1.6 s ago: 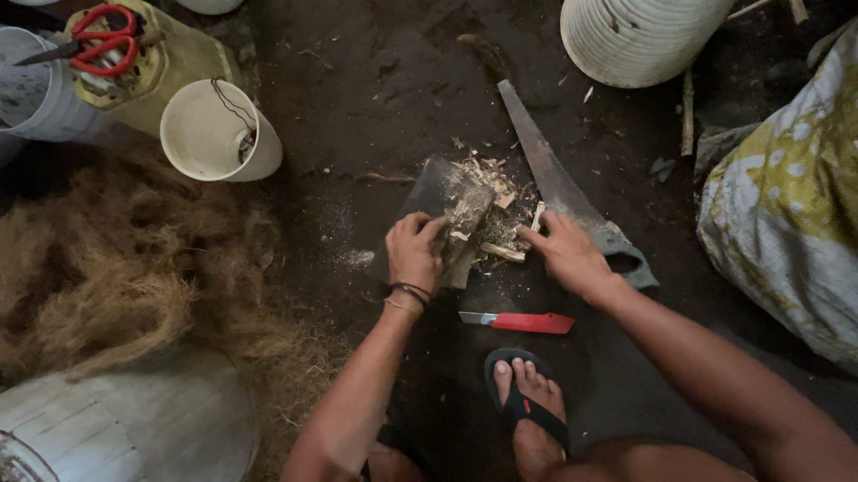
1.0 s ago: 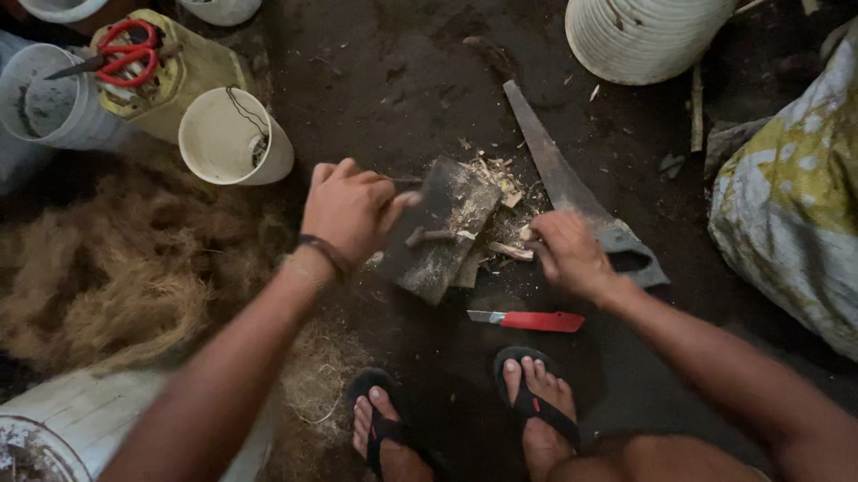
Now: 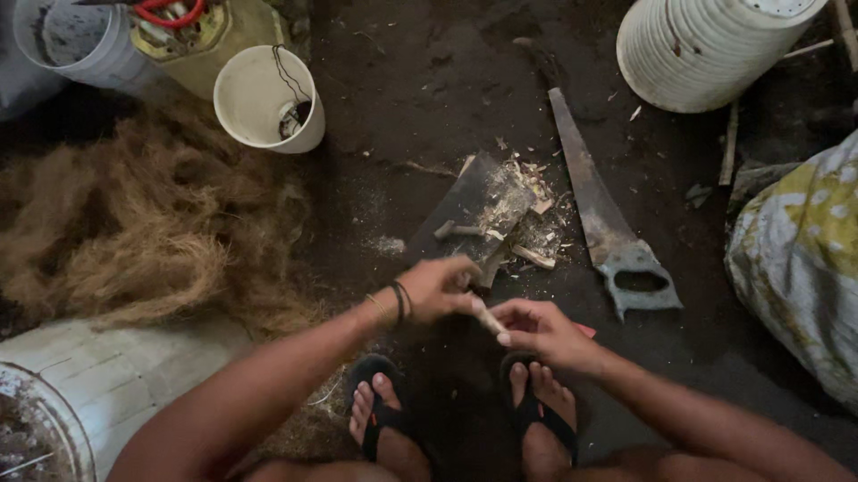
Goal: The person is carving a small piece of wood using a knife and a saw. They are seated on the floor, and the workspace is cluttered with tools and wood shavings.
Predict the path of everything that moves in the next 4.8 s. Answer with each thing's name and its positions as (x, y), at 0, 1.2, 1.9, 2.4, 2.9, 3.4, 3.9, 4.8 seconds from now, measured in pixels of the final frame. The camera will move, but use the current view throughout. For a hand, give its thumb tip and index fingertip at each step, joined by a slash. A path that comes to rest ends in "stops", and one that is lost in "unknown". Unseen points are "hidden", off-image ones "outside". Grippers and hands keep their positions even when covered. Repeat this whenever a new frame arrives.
red utility knife: (579, 329) (579, 329) (579, 329) (527, 321) (558, 316) (566, 291) (562, 297) (571, 306)
short thick pale wood piece: (534, 257) (507, 285) (513, 282) (493, 263) (507, 240) (527, 286) (534, 289) (539, 295)
thin curved pale wood piece: (488, 319) (464, 277) (479, 276) (500, 258) (515, 246) stops
left hand: (475, 304)/(475, 280) (503, 269)/(510, 248) (514, 279)/(526, 270) (501, 266)/(503, 272) (516, 236)/(521, 246) (553, 314)/(532, 289) (538, 318)/(531, 287) (528, 325)/(523, 301)
right hand: (500, 337)/(487, 319) (529, 292)/(502, 286) (513, 324)/(509, 294) (539, 341)/(537, 315) (544, 324)/(539, 316) (573, 315)/(558, 250) (566, 322)/(555, 258) (564, 327)/(556, 265)

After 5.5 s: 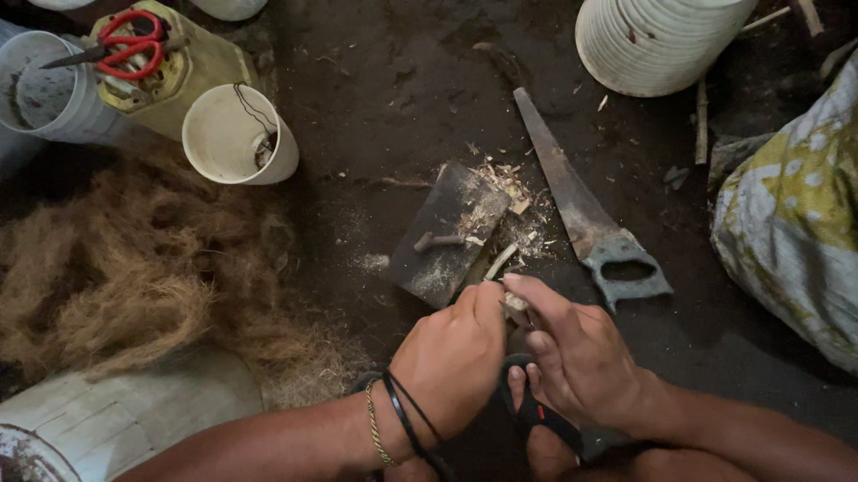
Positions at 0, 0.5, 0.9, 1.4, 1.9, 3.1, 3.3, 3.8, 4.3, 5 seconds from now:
red utility knife: (531, 323) (551, 292) (543, 278) (525, 239) (517, 219) (500, 239) (493, 237) (492, 240) (479, 216) (502, 224)
short thick pale wood piece: (513, 307) (473, 267) (458, 247) (470, 215) stops
left hand: (494, 340)/(490, 308) (498, 289)/(497, 283) (457, 250)/(462, 242) (463, 224)/(460, 209) (459, 226)/(455, 209) (460, 212)/(457, 208) (459, 213)/(458, 205) (459, 216)/(460, 206) (459, 222)/(460, 201) (458, 224)/(460, 207)
right hand: (530, 332)/(521, 278) (543, 323)/(535, 273) (548, 272)/(533, 248) (524, 258)/(519, 233) (524, 236)/(523, 214) (493, 249)/(498, 222) (487, 248)/(491, 223) (485, 249)/(489, 225) (479, 229)/(476, 189) (493, 226)/(492, 197)

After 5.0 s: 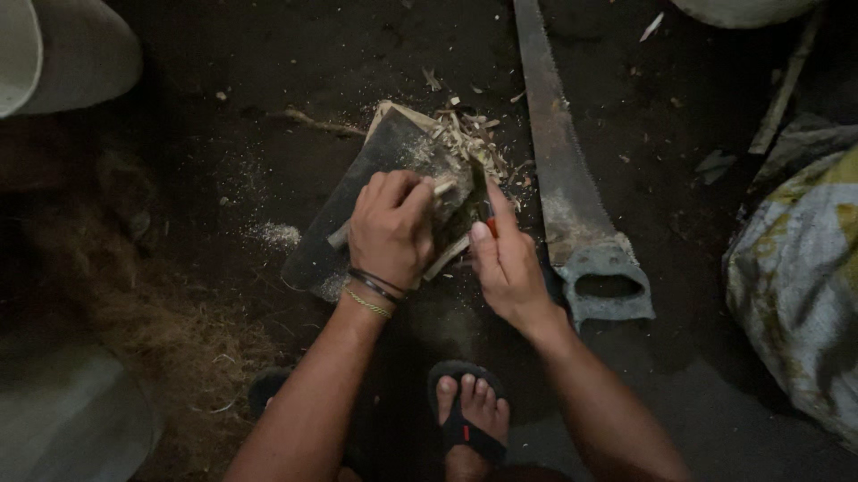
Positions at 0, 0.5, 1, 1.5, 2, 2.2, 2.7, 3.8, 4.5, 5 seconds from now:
red utility knife: (489, 222) (465, 203) (457, 191) (434, 172) (499, 211) (486, 214) (484, 225) (469, 196) (470, 184) (467, 215)
left hand: (425, 207)/(431, 183) (428, 203)/(432, 182) (425, 203)/(431, 182) (424, 207)/(432, 189) (426, 204)/(426, 192) (424, 210)/(428, 181) (445, 215)/(434, 205) (443, 219)/(440, 203) (433, 205)/(428, 196) (440, 207)/(426, 203)
right hand: (476, 222)/(483, 170) (466, 217)/(465, 167) (461, 213)/(464, 153) (449, 212)/(438, 147) (489, 212)/(483, 198) (479, 221)/(481, 183) (472, 224)/(494, 167) (469, 212)/(477, 158) (468, 201)/(476, 134) (470, 230)/(479, 176)

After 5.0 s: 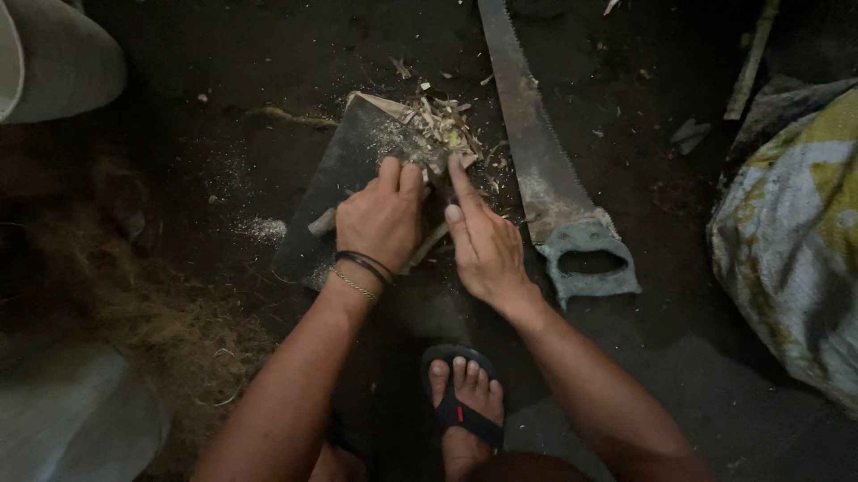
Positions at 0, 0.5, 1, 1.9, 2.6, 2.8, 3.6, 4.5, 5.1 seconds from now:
red utility knife: (448, 191) (445, 187) (435, 162) (441, 174) (456, 214) (454, 213) (442, 171) (452, 187) (448, 184)
left hand: (423, 186)/(408, 183) (418, 194)/(413, 186) (427, 192)/(423, 180) (429, 197)/(429, 174) (429, 196)/(424, 177) (429, 192)/(422, 178) (437, 205)/(425, 181) (436, 191)/(418, 186) (441, 196)/(428, 181)
right hand: (451, 206)/(458, 152) (451, 205)/(450, 149) (444, 181)/(446, 150) (444, 184)/(446, 155) (454, 193)/(441, 157) (456, 192)/(443, 156) (447, 182)/(439, 145) (462, 205)/(457, 156) (456, 196)/(448, 158)

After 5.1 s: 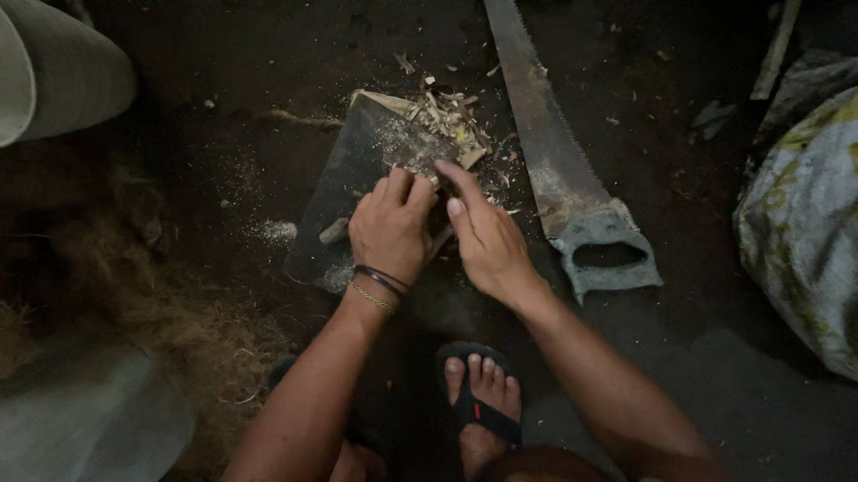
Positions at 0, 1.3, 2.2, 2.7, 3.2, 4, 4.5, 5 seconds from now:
red utility knife: (449, 191) (455, 203) (452, 186) (471, 241) (467, 230) (460, 200) (457, 190) (529, 258)
left hand: (442, 205)/(428, 190) (436, 200)/(423, 186) (436, 203)/(427, 178) (444, 206)/(432, 194) (443, 211)/(430, 194) (446, 198)/(429, 197) (448, 210)/(431, 197) (425, 204)/(426, 208)
right hand: (457, 204)/(449, 165) (456, 218)/(454, 173) (453, 193)/(458, 171) (471, 206)/(457, 199) (467, 200)/(459, 203) (467, 210)/(476, 196) (460, 198)/(469, 168) (508, 240)/(494, 219)

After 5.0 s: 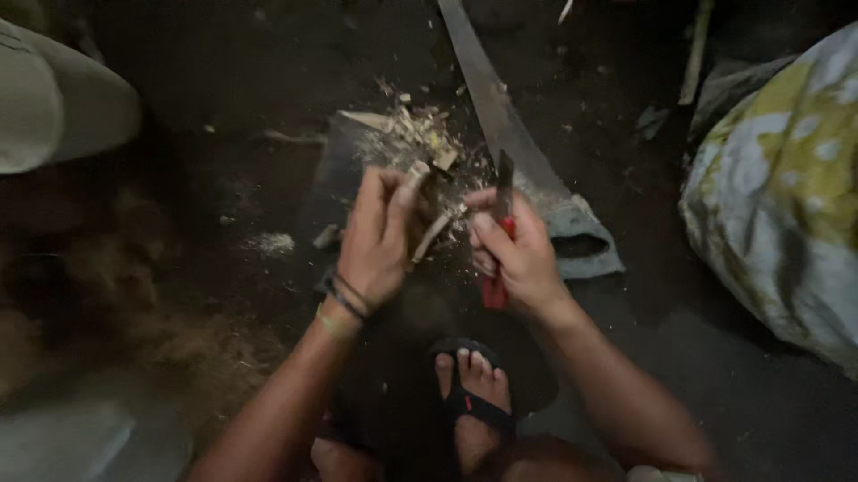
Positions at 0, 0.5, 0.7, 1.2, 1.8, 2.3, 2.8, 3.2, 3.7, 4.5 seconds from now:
red utility knife: (500, 230) outside hidden hidden hidden hidden hidden hidden outside outside
short thick pale wood piece: (416, 178) outside hidden hidden outside outside outside outside outside outside
left hand: (409, 187)/(411, 193) outside unknown
right hand: (480, 214)/(469, 201) outside unknown

